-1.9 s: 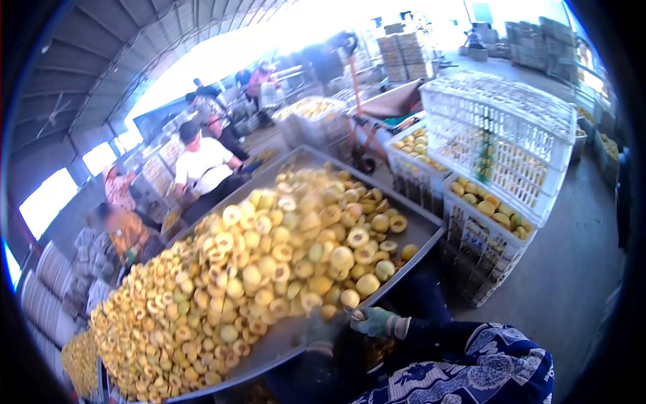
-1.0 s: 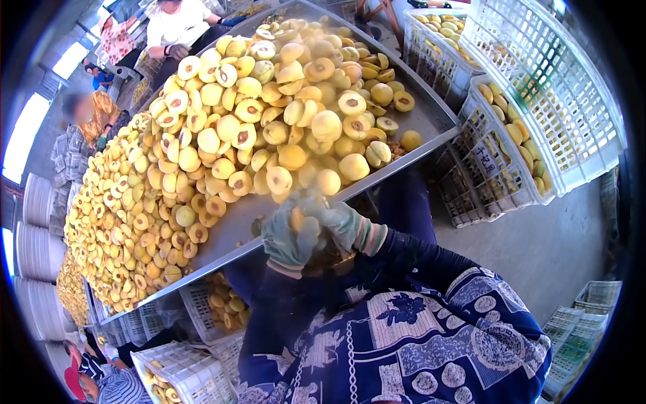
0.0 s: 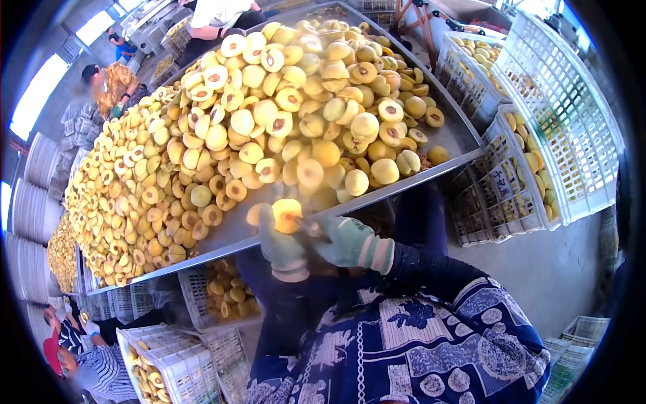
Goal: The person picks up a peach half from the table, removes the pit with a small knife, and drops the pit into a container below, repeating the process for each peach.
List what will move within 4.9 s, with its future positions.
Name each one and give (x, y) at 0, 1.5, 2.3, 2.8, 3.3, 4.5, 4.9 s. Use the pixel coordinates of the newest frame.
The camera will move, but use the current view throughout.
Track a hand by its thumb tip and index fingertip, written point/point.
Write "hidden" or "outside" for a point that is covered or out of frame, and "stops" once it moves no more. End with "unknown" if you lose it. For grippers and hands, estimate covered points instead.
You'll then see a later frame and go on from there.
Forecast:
small metal pitting knife: (311, 229) (344, 223) hidden hidden (342, 205) (320, 228) (322, 230)
yellow peach half: (287, 215) (270, 226) (281, 204) (301, 205) (324, 205) (319, 225) (321, 227)
left hand: (264, 206)/(281, 187) (259, 216)/(262, 201) (292, 205)/(277, 191) (333, 209)/(327, 200) (306, 198)/(309, 184) (298, 212)/(309, 204) (306, 212)/(312, 211)
right hand: (310, 238)/(313, 226) (343, 235)/(344, 248) (318, 204)/(315, 221) (337, 194)/(320, 211) (326, 219)/(321, 217) (323, 246)/(322, 231) (322, 250)/(320, 238)

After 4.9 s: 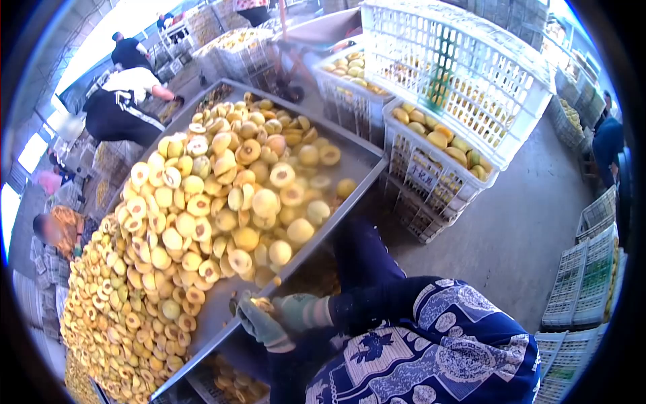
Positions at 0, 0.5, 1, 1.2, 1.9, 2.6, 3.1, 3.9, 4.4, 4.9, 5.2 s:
small metal pitting knife: (266, 305) (271, 306) (277, 308) (277, 313) hidden hidden (282, 299) (273, 277) (272, 279) (265, 305) (271, 307)
yellow peach half: (261, 304) (265, 303) (272, 305) (271, 308) (275, 306) (260, 310) hidden hidden hidden hidden hidden
yellow peach half: (240, 261) (240, 261) (240, 261) (240, 261) (240, 261) (240, 261) (240, 261) (263, 297) (259, 302) (257, 305) (263, 305)
left hand: (243, 297)/(249, 293) (246, 295)/(250, 291) (261, 293)/(268, 287) (256, 298)/(261, 290) (257, 297)/(263, 286) (236, 307)/(230, 299) (224, 295)/(205, 283) (241, 289)/(257, 276) (234, 302)/(249, 283) (228, 304)/(239, 286) (238, 301)/(249, 290)
right hand: (273, 321)/(269, 311) (278, 323)/(274, 310) (283, 328)/(289, 331) (285, 331)/(293, 332) (278, 327)/(285, 335) (277, 312)/(279, 328) (281, 308)/(288, 311) (265, 288)/(267, 285) (268, 295)/(267, 297) (271, 319)/(271, 302) (280, 320)/(281, 310)

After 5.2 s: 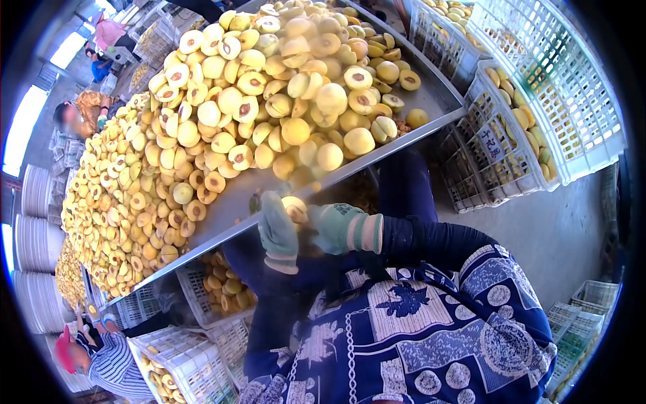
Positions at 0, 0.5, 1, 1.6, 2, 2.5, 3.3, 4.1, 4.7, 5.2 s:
small metal pitting knife: (303, 215) (311, 220) (311, 223) (309, 215) (312, 218) (315, 220) (314, 223) (311, 217) (317, 217) (316, 221)
yellow peach half: (294, 210) (301, 216) (303, 218) (300, 208) (307, 209) (307, 217) (308, 220) (304, 209) (310, 210) (313, 216)
left hand: (267, 197)/(282, 189) (282, 197)/(284, 190) (282, 196)/(295, 196) (281, 198)/(284, 186) (288, 192)/(297, 185) (296, 195)/(302, 194) (290, 195)/(305, 197) (281, 191)/(295, 184) (290, 189)/(304, 187) (298, 193)/(309, 193)
right hand: (308, 233)/(312, 221) (311, 232)/(314, 238) (308, 246)/(314, 235) (311, 233)/(316, 239) (315, 241)/(323, 245) (321, 234)/(323, 230) (313, 245)/(316, 234) (314, 234)/(325, 228) (325, 239)/(324, 230) (331, 245)/(326, 232)

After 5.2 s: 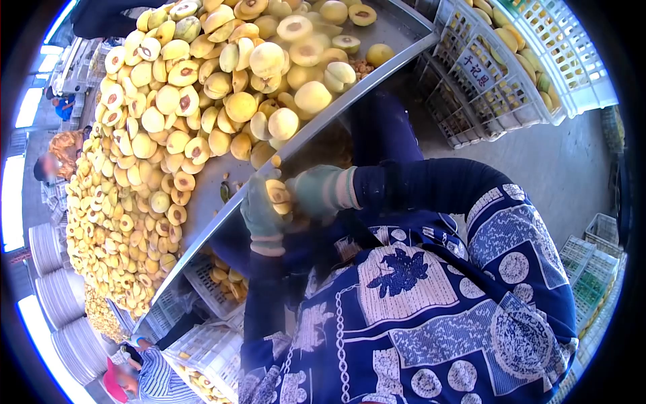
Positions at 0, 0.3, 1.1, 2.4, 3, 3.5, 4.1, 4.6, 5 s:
small metal pitting knife: (286, 198) (287, 202) (280, 208) (274, 223) (277, 218) (277, 221) (277, 225) (269, 211) (272, 189)
yellow peach half: (278, 196) (278, 198) (272, 205) (265, 224) (269, 225) (270, 221) (270, 222) (248, 220) (250, 207)
left hand: (255, 176)/(270, 171) (251, 178)/(271, 173) (253, 188)/(261, 176) (242, 208)/(249, 196) (253, 205)/(260, 197) (255, 204)/(258, 195) (254, 206)/(259, 196) (233, 223)/(232, 195) (228, 207)/(240, 183)
right hand: (307, 221)/(300, 207) (302, 220)/(299, 213) (287, 225)/(287, 216) (292, 244)/(297, 245) (289, 240)/(295, 242) (305, 248)/(302, 241) (303, 241)/(304, 240) (269, 231)/(267, 232) (276, 212)/(282, 206)

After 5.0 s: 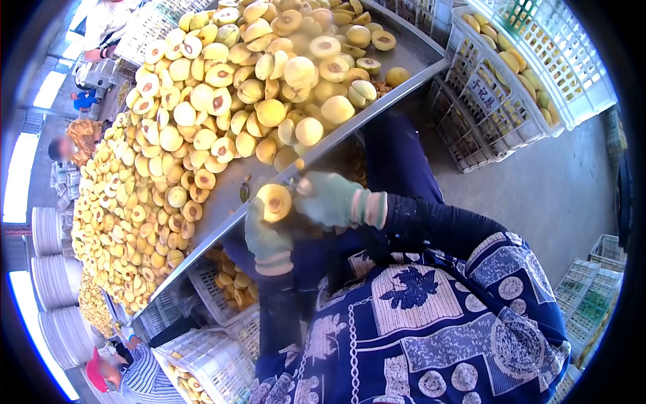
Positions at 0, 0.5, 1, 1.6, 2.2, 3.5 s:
small metal pitting knife: (297, 184) (294, 202) (295, 213) (296, 215) (297, 214) (300, 219)
yellow peach half: (273, 202) (284, 200) (284, 207) (289, 209) (290, 207) (294, 213)
left hand: (253, 198)/(265, 179) (256, 191)/(268, 172) (259, 193)/(268, 180) (268, 195)/(275, 183) (269, 192)/(276, 179) (285, 195)/(285, 185)
right hand: (299, 205)/(304, 202) (295, 209)/(294, 198) (299, 224)/(300, 225) (301, 228)/(306, 231) (299, 232)/(300, 229) (305, 236)/(307, 238)

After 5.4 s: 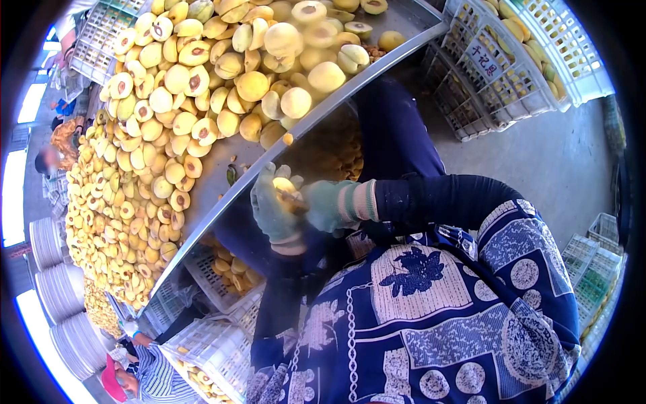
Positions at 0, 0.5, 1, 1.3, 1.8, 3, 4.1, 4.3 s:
small metal pitting knife: (294, 200) (292, 196) (293, 197) (294, 199) (293, 201) (313, 206) (289, 196) (288, 194)
yellow peach half: (287, 193) (284, 188) (288, 191) (287, 191) (285, 194) (287, 218) (275, 184) (276, 181)
left hand: (290, 178)/(271, 162) (269, 168)/(268, 158) (275, 169)/(272, 163) (271, 172)/(269, 162) (285, 174)/(273, 166) (337, 236)/(277, 177) (239, 178)/(259, 153) (249, 173)/(258, 152)
right hand: (315, 223)/(322, 223) (300, 217)/(305, 219) (304, 215)/(305, 217) (299, 227)/(307, 231) (312, 221)/(316, 217) (310, 225)/(308, 210) (298, 212)/(299, 210) (300, 207)/(295, 202)

